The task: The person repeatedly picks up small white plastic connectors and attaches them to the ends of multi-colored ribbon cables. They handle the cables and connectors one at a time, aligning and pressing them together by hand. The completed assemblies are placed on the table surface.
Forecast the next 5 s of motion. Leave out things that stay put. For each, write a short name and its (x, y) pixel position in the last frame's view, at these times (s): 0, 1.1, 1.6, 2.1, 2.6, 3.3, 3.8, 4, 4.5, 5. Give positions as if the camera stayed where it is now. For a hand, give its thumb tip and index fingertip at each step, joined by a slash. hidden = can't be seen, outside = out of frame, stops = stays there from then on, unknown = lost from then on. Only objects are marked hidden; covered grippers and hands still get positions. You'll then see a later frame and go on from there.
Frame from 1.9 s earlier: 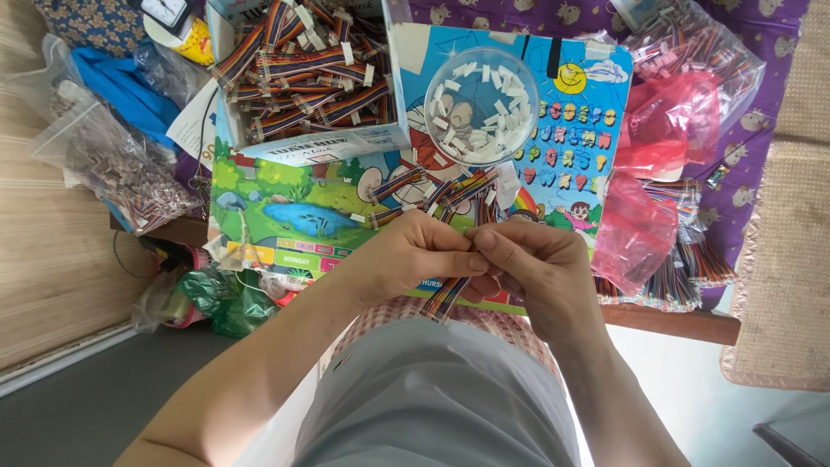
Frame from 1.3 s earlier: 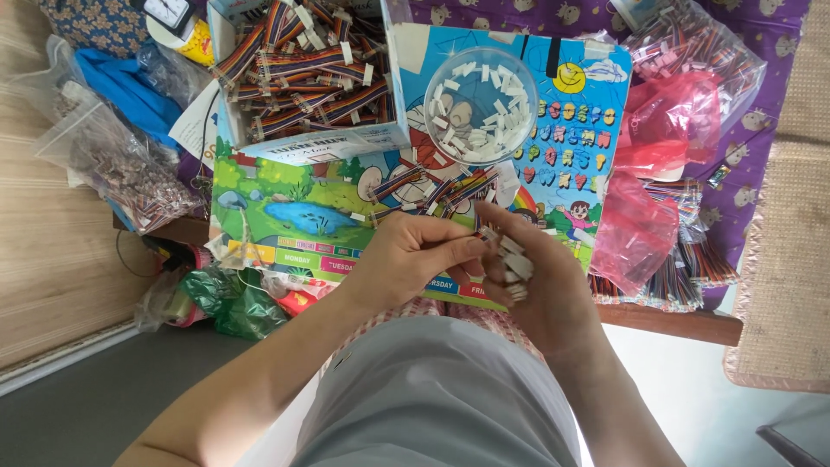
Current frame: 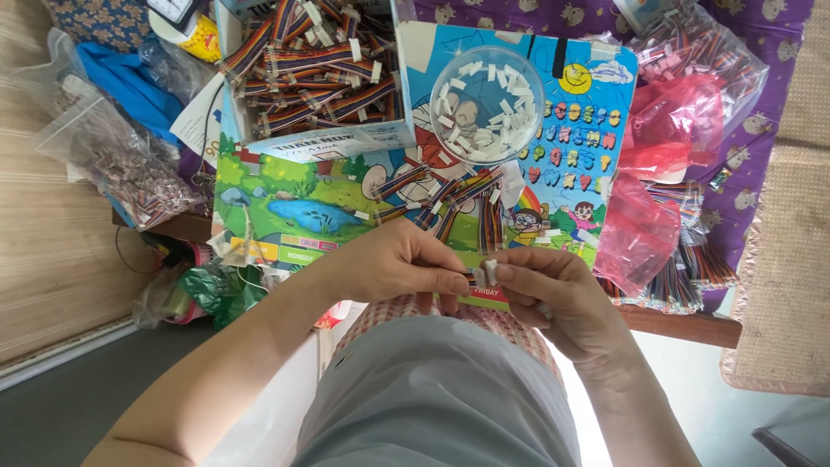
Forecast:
multi-colored ribbon cable: (454, 278) (445, 273) (444, 268) (445, 263) (452, 262) (453, 254) (452, 248) (453, 247) (460, 244) (470, 242)
handful of white plastic connectors: (542, 309) (519, 273) (516, 271) (512, 272) (519, 271) (511, 268) (516, 262) (516, 265) (518, 266) (523, 296)
left hand: (457, 288)/(473, 289) (458, 276)/(468, 285) (457, 273)/(463, 284) (455, 269)/(463, 276) (454, 264)/(466, 292) (459, 252)/(448, 265) (452, 248)/(450, 255) (463, 257)/(459, 268) (466, 254)/(464, 251) (464, 248)/(454, 252)
right hand: (500, 276)/(489, 263) (482, 279)/(479, 263) (477, 276)/(476, 261) (473, 268)/(474, 257) (477, 270)/(479, 258) (470, 264)/(472, 253) (475, 261)/(475, 248) (475, 257)/(476, 246) (475, 259)/(476, 248) (488, 255)/(486, 244)

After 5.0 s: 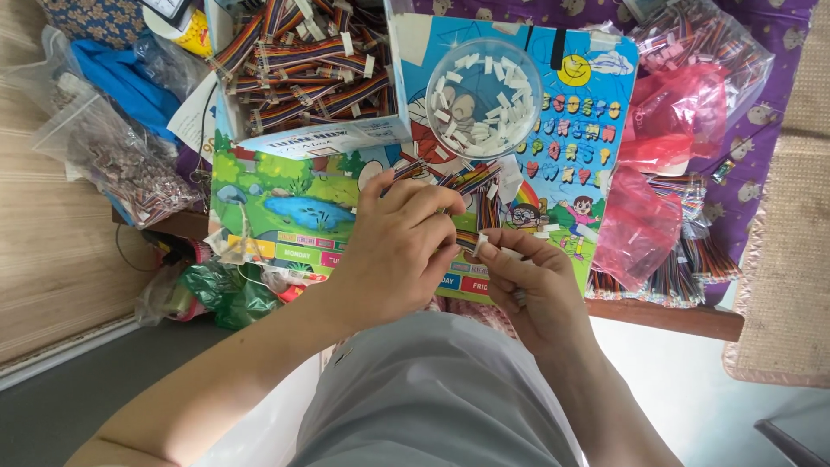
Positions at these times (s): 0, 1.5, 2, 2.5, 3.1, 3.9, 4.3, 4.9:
multi-colored ribbon cable: (463, 240) (357, 87) stops
multi-colored ribbon cable: (406, 170) (410, 170) (440, 188) (452, 196) (439, 287) (453, 251) (441, 267) (452, 284)
handful of white plastic connectors: (519, 293) (544, 259) (468, 275) hidden hidden (516, 284) (518, 288) (510, 278)
left hand: (459, 245)/(448, 249) (406, 180)/(402, 184) (445, 207)/(449, 209) (474, 217)/(485, 212) (481, 266)/(482, 280) (465, 259)/(474, 254) (469, 269)/(477, 264) (473, 289)/(487, 278)
right hand: (483, 251)/(481, 241) (545, 215)/(523, 219) (451, 234)/(430, 245) (461, 237)/(461, 243) (487, 230)/(469, 228) (493, 254)/(485, 239) (496, 248)/(484, 233) (505, 239)/(493, 229)

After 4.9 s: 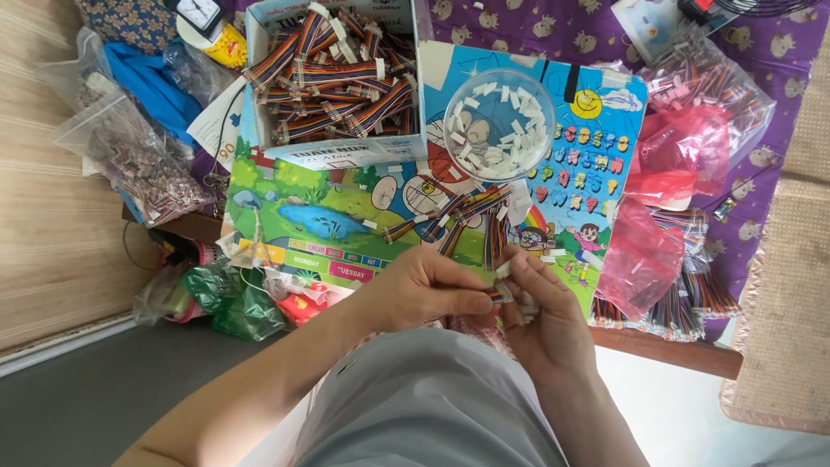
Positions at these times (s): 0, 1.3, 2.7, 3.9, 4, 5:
multi-colored ribbon cable: (469, 298) (449, 297) (473, 286) (502, 267) (508, 266) (380, 28)
handful of white plastic connectors: (519, 298) hidden (522, 299) (531, 288) (533, 289) (546, 297)
left hand: (484, 306)/(499, 296) (469, 302)/(483, 307) (460, 280)/(468, 305) (488, 262)/(486, 267) (495, 273)/(485, 257) (422, 199)/(426, 195)
right hand: (515, 260)/(505, 250) (504, 312)/(500, 291) (483, 293)/(487, 284) (500, 278)/(500, 269) (508, 273)/(508, 269) (539, 250)/(518, 259)

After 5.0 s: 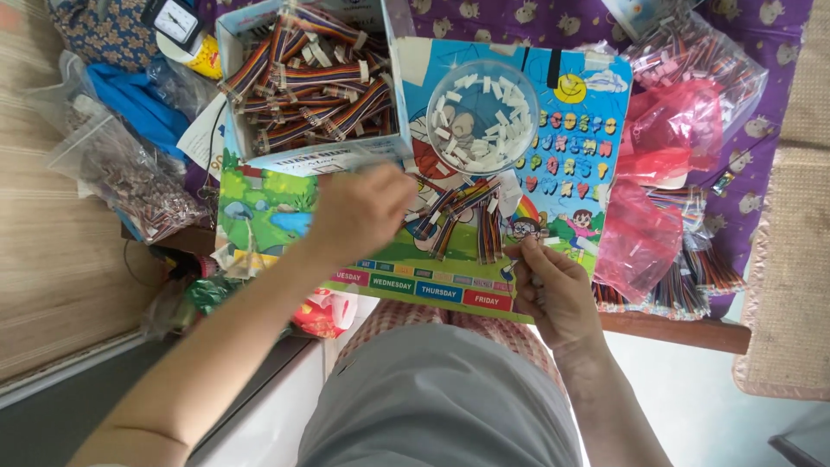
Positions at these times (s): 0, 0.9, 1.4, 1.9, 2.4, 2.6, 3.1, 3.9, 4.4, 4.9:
multi-colored ribbon cable: (428, 201) (453, 225) (447, 216) (453, 222) (462, 282) (454, 304) (475, 253) (459, 270) (447, 297) (427, 297)
handful of white plastic connectors: (538, 288) hidden hidden (511, 279) hidden hidden hidden (530, 300) (535, 321) (548, 324)
left hand: (407, 199)/(411, 195) (452, 228)/(459, 222) (469, 244)/(476, 239) (464, 217)/(482, 216) (481, 251)/(499, 251) (481, 279)/(502, 273) (490, 259)/(496, 270) (467, 279)/(483, 270) (469, 302)/(485, 299) (466, 297)/(477, 303)
right hand: (527, 242)/(507, 252) (451, 256)/(441, 261) (449, 262)/(445, 265) (467, 265)/(465, 269) (517, 248)/(496, 240) (470, 252)/(461, 245) (502, 235)/(494, 230) (512, 269)/(494, 238) (498, 294)/(486, 277) (503, 298)/(492, 273)

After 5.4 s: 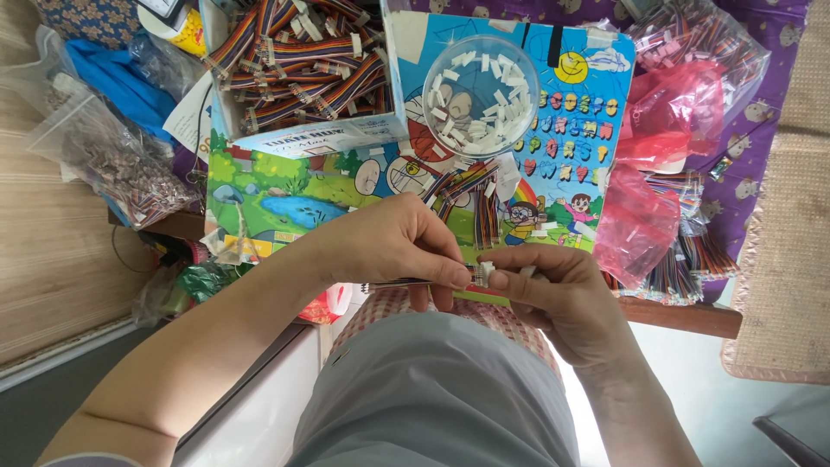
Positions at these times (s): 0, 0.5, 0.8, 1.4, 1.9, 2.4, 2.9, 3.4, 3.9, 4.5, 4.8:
multi-colored ribbon cable: (420, 280) (416, 281) (418, 277) (443, 266) (448, 262) (452, 257) (451, 252) (458, 247) (471, 238) stops
handful of white plastic connectors: (529, 272) (519, 271) (531, 274) (522, 273) (521, 277) (524, 270) (517, 268) (519, 270) (523, 274) (516, 253) (514, 252)
left hand: (460, 281)/(473, 288) (458, 283)/(467, 291) (457, 277)/(466, 287) (462, 275)/(472, 287) (454, 261)/(458, 284) (449, 253)/(455, 285) (444, 252)/(451, 269) (466, 254)/(447, 269) (462, 238)/(453, 243) (470, 243)/(460, 251) (466, 240)/(463, 246)
right hand: (493, 284)/(488, 261) (487, 282)/(483, 265) (486, 285)/(484, 266) (482, 270)/(486, 255) (475, 269)/(481, 256) (482, 266)/(487, 252) (475, 265)/(479, 253) (475, 260)/(479, 249) (493, 249)/(491, 239) stops

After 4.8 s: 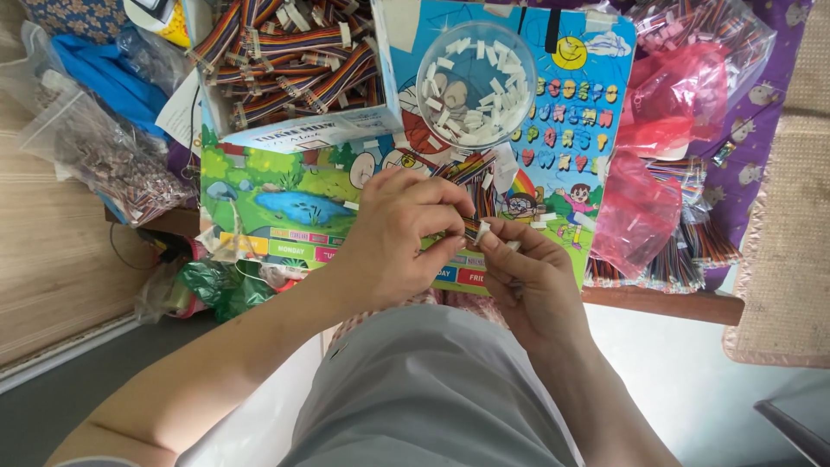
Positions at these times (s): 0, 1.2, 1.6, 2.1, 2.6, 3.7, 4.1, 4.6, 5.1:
multi-colored ribbon cable: (464, 228) outside stops
multi-colored ribbon cable: (469, 166) (469, 166) (472, 167) (475, 168) (459, 193) (433, 288) (447, 228) (439, 292) (432, 311)
handful of white plastic connectors: (512, 248) (500, 269) (488, 255) (480, 234) hidden hidden (531, 258) (531, 279) hidden
left hand: (463, 236)/(459, 242) (451, 197)/(443, 180) (446, 176)/(438, 175) (468, 195)/(460, 191) (477, 228)/(487, 213) (489, 261)/(501, 260) (469, 227)/(485, 218) (478, 280)/(491, 273) (482, 295)/(496, 294)
right hand: (486, 239)/(484, 231) (485, 229)/(471, 225) (476, 220)/(463, 219) (476, 189)/(453, 202) (462, 241)/(452, 238) (488, 216)/(478, 218) (531, 231)/(499, 185) (496, 255)/(489, 225) (503, 262)/(494, 254)

